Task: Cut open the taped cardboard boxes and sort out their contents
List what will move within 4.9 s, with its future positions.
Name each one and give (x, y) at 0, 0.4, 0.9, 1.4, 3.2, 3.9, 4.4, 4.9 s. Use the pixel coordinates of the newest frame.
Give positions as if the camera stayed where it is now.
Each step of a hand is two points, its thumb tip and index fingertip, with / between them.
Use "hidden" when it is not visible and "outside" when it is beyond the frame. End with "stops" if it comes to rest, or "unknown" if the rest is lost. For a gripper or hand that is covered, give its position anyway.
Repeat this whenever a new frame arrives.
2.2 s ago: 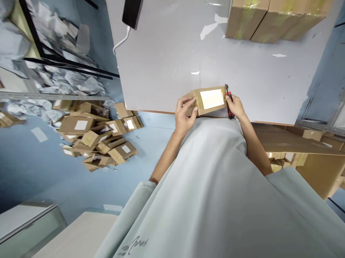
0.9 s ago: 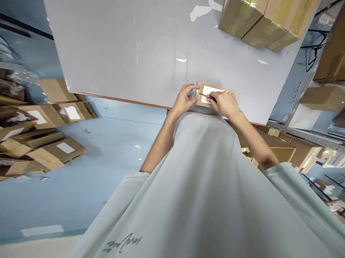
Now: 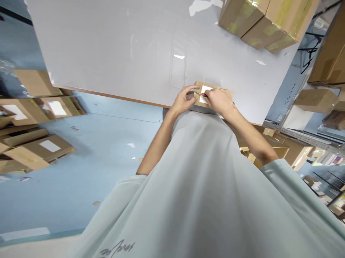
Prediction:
small cardboard box with white label: (211, 96) (210, 95) (215, 100) (200, 95) (212, 89) (210, 98) (212, 98) (213, 98)
red and black utility knife: (205, 95) (203, 93) (227, 104) (208, 98) (235, 88) (224, 96) (205, 105) (200, 105)
left hand: (197, 98)/(199, 89) (199, 97)/(198, 88) (202, 98)/(201, 91) (196, 81)/(189, 72) (198, 84)/(197, 83) (198, 92)/(197, 88) (198, 90)/(199, 87) (198, 91)/(201, 90)
right hand: (204, 95)/(206, 97) (195, 93)/(199, 94) (227, 104)/(227, 106) (210, 100)/(209, 99) (229, 89)/(229, 88) (221, 102)/(220, 89) (206, 109)/(203, 103) (202, 111)/(203, 107)

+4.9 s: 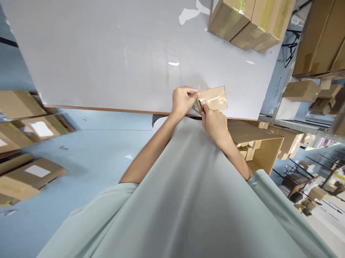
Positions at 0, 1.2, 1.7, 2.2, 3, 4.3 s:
red and black utility knife: (202, 108) (202, 106) (200, 110) (202, 116) (227, 101) (227, 101)
left hand: (197, 95)/(200, 93) (196, 95)/(199, 95) (197, 95)/(200, 96) (195, 94)/(198, 92) (197, 109)/(195, 94) (198, 96)/(193, 90)
right hand: (205, 114)/(205, 109) (203, 111)/(203, 107) (204, 116)/(202, 115) (206, 124)/(201, 122) (222, 103)/(222, 102) (223, 102)/(224, 101)

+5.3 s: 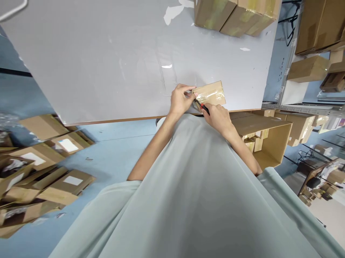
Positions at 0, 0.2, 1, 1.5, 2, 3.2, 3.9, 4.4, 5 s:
small cardboard box with white label: (209, 96) (210, 97) (210, 96) (206, 95) (201, 84) (197, 85) (199, 89) stops
red and black utility knife: (203, 107) (202, 106) (200, 110) (227, 100) (219, 89) (216, 86) (217, 94) (217, 90) (219, 93)
left hand: (197, 94)/(196, 89) (196, 94)/(197, 89) (198, 92)/(196, 89) (193, 87)/(192, 85) (209, 88)/(206, 81) (216, 94)/(213, 80) (217, 96)/(214, 84) stops
right hand: (204, 110)/(205, 109) (202, 108)/(203, 109) (207, 115)/(204, 117) (220, 96)/(219, 99) (215, 88)/(212, 91) (215, 90)/(217, 93) (217, 96)/(218, 99) (217, 92)/(218, 95) (221, 97)/(222, 98)

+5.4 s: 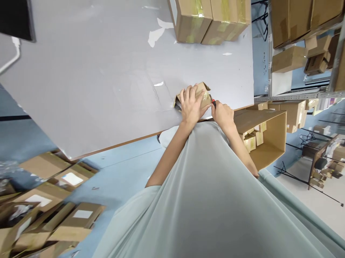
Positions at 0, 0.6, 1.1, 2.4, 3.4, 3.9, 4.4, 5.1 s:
small cardboard box with white label: (195, 97) (194, 98) (195, 98) (184, 99) (190, 104) (189, 102) (188, 101) (192, 100)
red and black utility knife: (214, 102) (212, 100) (212, 102) (222, 95) stops
translucent plastic wrap: hidden hidden hidden hidden hidden (190, 101) (190, 101) (199, 96)
left hand: (212, 104)/(206, 91) (209, 106)/(204, 91) (208, 106)/(200, 92) (164, 99)/(165, 98) (188, 114)/(187, 111) (186, 118)/(187, 115) (189, 114)/(190, 108) (201, 104)/(198, 100)
right hand: (213, 106)/(216, 107) (211, 104)/(212, 104) (212, 107)/(210, 108) (197, 96)/(193, 93) (199, 103)/(192, 90) (199, 80)/(195, 80) (195, 99)/(191, 93) (212, 103)/(208, 95)

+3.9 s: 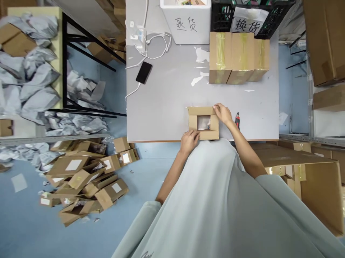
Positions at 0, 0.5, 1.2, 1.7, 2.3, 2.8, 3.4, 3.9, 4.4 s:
small cardboard box with white label: (204, 123) (203, 122) (207, 121) (208, 122) (207, 126) (206, 122) (211, 121) (201, 123) (201, 123)
translucent plastic wrap: (204, 123) (204, 123) (214, 120) (209, 120) (208, 123) (213, 122) (207, 125) (193, 129) (198, 127)
left hand: (198, 135)/(200, 133) (201, 133)/(204, 128) (215, 126)/(214, 123) (209, 124)/(209, 125) (205, 129)/(206, 129) (214, 124)/(215, 117) (206, 125)/(209, 120) (191, 127)/(194, 124) (195, 126)/(197, 122)
right hand: (214, 107)/(213, 107) (208, 121)/(206, 116) (223, 127)/(222, 120) (225, 127)/(222, 122) (218, 123)/(217, 117) (222, 121)/(218, 114) (209, 121)/(209, 106) (190, 124)/(187, 111) (199, 124)/(200, 110)

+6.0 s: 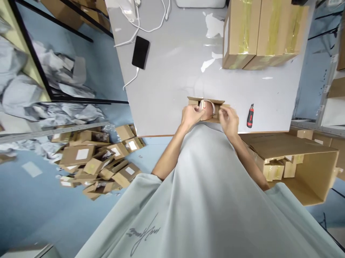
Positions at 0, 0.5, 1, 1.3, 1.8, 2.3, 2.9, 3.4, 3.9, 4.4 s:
pink illustrated booklet: (208, 110) (212, 110) (227, 114) (229, 118) (210, 115) (202, 114) (201, 93) (188, 94) (187, 94) (193, 96)
translucent plastic wrap: (202, 106) (205, 107) (211, 111) (215, 113) (203, 113) hidden hidden hidden hidden hidden

